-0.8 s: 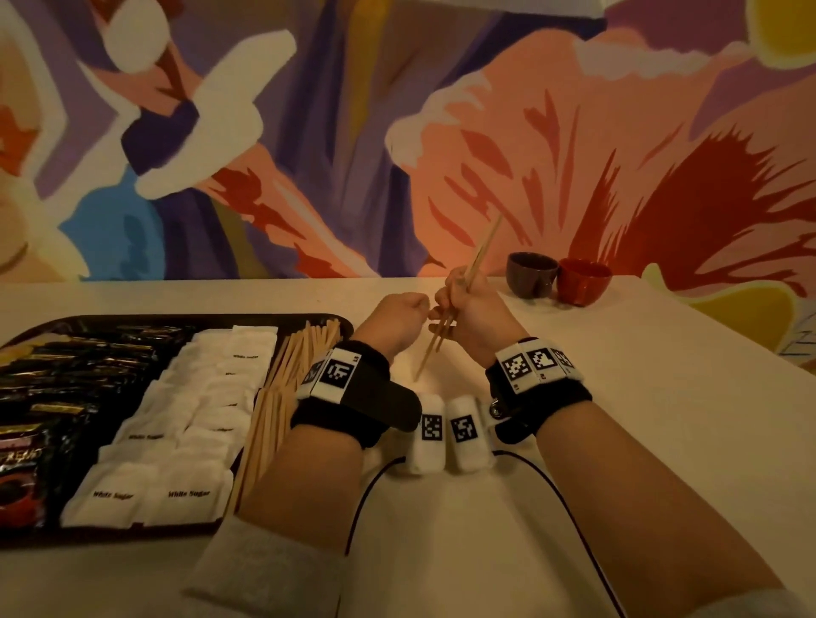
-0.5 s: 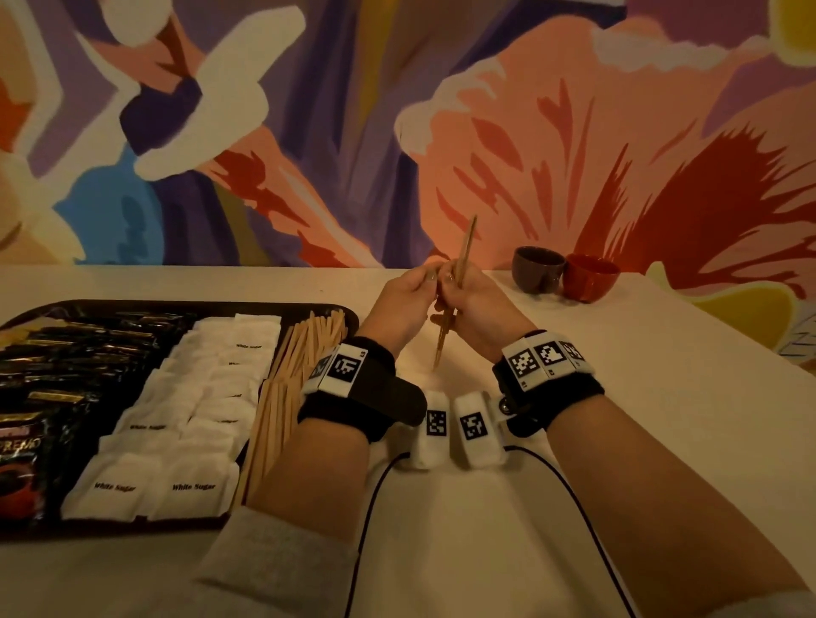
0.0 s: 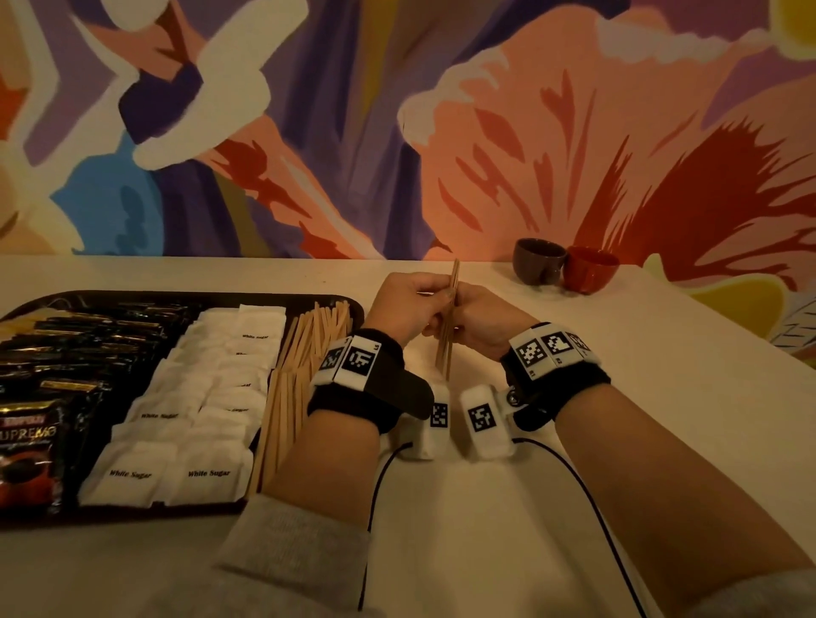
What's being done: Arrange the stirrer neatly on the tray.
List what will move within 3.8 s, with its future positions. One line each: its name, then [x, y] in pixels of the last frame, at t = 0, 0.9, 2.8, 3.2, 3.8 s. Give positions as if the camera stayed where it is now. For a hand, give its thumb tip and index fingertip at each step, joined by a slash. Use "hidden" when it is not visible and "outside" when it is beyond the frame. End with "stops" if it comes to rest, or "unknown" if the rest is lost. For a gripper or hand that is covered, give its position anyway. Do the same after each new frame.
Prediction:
small bunch of wooden stirrers: [447, 319] [312, 400] hidden hidden hidden
dark tray of sachets and stirrers: [140, 392] [140, 392] outside outside outside
left hand: [448, 291]/[456, 282] [305, 380]/[320, 374] unknown
right hand: [442, 322]/[413, 300] [309, 397]/[317, 398] [132, 340]/[155, 314] [92, 346]/[126, 319] [113, 296]/[135, 294]

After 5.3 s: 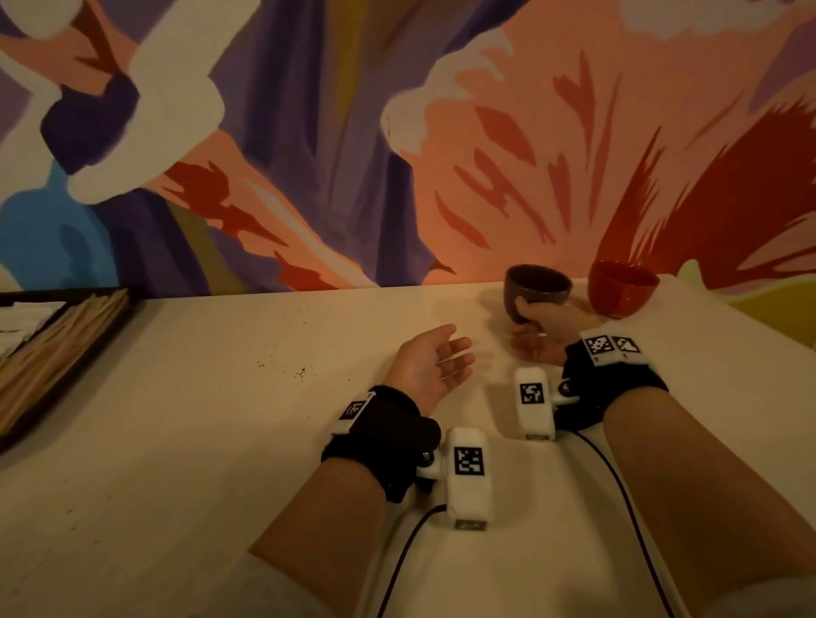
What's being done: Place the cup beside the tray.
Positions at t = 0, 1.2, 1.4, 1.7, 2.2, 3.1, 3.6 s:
brown cup: [537, 292] [465, 318] [467, 320] [427, 311] [121, 332] [60, 376] [47, 378]
red cup: [621, 289] [625, 287] [623, 295] [602, 298] [369, 255] [108, 299] [100, 298]
left hand: [454, 331]/[461, 330] [447, 323]/[453, 342] [447, 323]/[452, 342] [396, 302]/[402, 321] [84, 329]/[91, 357] [31, 390]/[55, 409] [29, 409]/[53, 428]
right hand: [509, 306]/[512, 323] [600, 288]/[611, 299] [603, 284]/[587, 306] [591, 295]/[580, 302] [405, 241]/[395, 268] [149, 304]/[156, 322] [133, 306]/[143, 320]

